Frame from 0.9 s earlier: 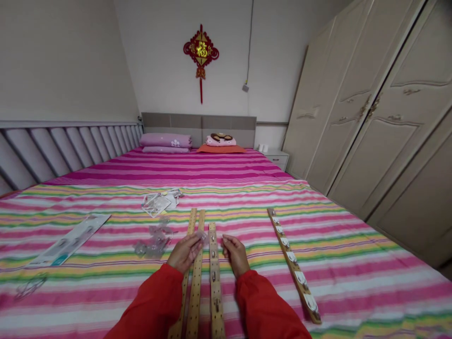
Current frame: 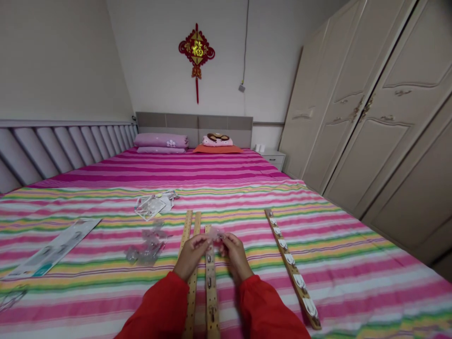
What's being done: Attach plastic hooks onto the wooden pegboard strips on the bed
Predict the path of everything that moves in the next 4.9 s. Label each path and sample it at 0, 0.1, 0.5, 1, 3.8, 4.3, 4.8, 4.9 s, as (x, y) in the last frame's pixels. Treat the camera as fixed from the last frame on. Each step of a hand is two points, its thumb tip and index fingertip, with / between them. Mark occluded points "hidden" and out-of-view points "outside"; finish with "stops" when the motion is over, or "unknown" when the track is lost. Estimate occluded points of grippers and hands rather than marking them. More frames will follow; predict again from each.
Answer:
clear plastic adhesive hook: (215, 235) (212, 237) (212, 232) (209, 225) (208, 233) stops
left hand: (214, 240)/(212, 241) (209, 235)/(206, 232) (211, 231)/(207, 230) (209, 225)/(205, 225) (207, 231)/(210, 230) (199, 230)/(202, 225) (131, 276)/(133, 266) (133, 277)/(135, 266)
right hand: (221, 235)/(219, 239) (220, 236)/(219, 240) (218, 228)/(215, 227) (210, 223)/(211, 221) (209, 231)/(204, 229) unknown

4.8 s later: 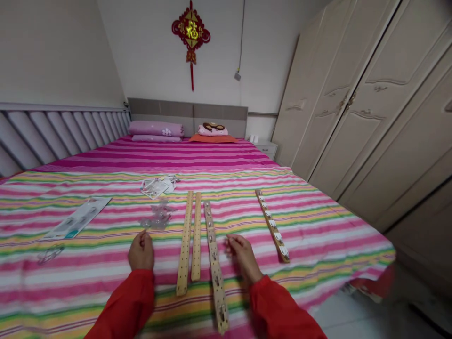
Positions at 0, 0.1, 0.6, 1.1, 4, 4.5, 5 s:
clear plastic adhesive hook: (207, 204) (207, 204) (207, 204) (207, 206) (253, 191) stops
wooden pegboard strip with clear hooks: (214, 258) (214, 258) (214, 258) (215, 255) (262, 224) (263, 224) (266, 225)
right hand: (229, 238)/(227, 238) (236, 257)/(234, 261) outside/(222, 322) (218, 266)/(219, 283) (277, 260)/(272, 259) (279, 261)/(275, 259) (283, 262)/(280, 259)

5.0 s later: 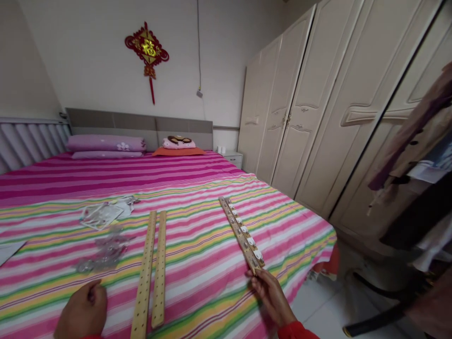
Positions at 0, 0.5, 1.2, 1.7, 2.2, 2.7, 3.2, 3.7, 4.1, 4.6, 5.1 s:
plain wooden pegboard strip: (160, 264) (160, 264) (162, 265) (181, 264) (181, 263) (180, 266) (180, 264) (177, 264) stops
right hand: (255, 270)/(253, 267) (195, 313)/(195, 322) (162, 304)/(163, 322) (183, 309)/(184, 324) (180, 332)/(187, 295) (185, 328)/(185, 296) (184, 326)/(185, 295) (183, 327)/(184, 296) (177, 335)/(183, 293) (175, 332)/(180, 292) (176, 330)/(181, 292)

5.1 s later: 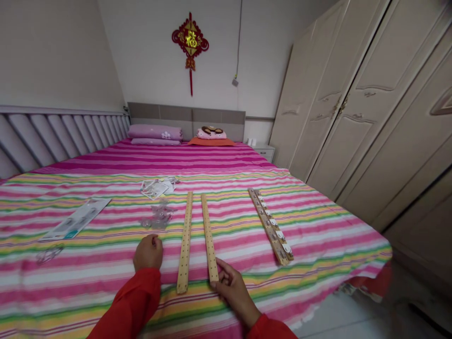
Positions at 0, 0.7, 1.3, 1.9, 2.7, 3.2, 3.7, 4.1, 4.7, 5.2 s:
clear plastic adhesive hook: hidden hidden hidden (156, 229) (154, 229) (159, 223) (157, 226) (170, 232) (167, 241) (190, 237)
clear plastic adhesive hook: hidden hidden hidden hidden (149, 228) (155, 223) (151, 227) (163, 233) (157, 243) (146, 225)
left hand: (156, 238)/(158, 236) (156, 238)/(158, 236) (146, 227)/(150, 235) (148, 232)/(148, 236) (149, 228)/(148, 230) (151, 219)/(150, 221) (147, 226)/(147, 228) (157, 230)/(154, 236) (154, 232)/(151, 238) (149, 228)/(150, 226)
right hand: (211, 284)/(213, 259) (231, 256)/(229, 249) (230, 256)/(228, 251) (230, 251)/(228, 251) (232, 254)/(229, 254) (233, 254)/(230, 255) (232, 254)/(230, 256) (189, 241)/(184, 236) (174, 235)/(172, 236) (197, 232)/(198, 233)

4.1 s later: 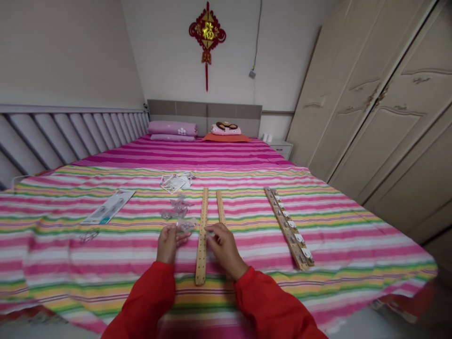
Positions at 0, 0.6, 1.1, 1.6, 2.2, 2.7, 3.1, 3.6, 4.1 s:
clear plastic adhesive hook: (189, 225) (186, 234) (207, 231) (226, 240) (237, 255) (233, 253) (231, 259) (230, 266) (230, 266)
clear plastic adhesive hook: (182, 226) (177, 234) (167, 217) (171, 227) stops
left hand: (177, 222)/(174, 227) (174, 224)/(171, 230) (169, 220)/(170, 217) (208, 229)/(208, 227) (235, 257)/(230, 256) (234, 256)/(227, 253) (231, 261)/(226, 261) (230, 262)/(224, 262) (230, 263)/(224, 264)
right hand: (207, 236)/(202, 230) (192, 228)/(191, 230) (214, 228)/(216, 229) (234, 238)/(234, 237) (239, 240)/(237, 241) (238, 252)/(237, 250) (235, 256)/(231, 253) (234, 262)/(231, 258) (233, 262)/(233, 260)

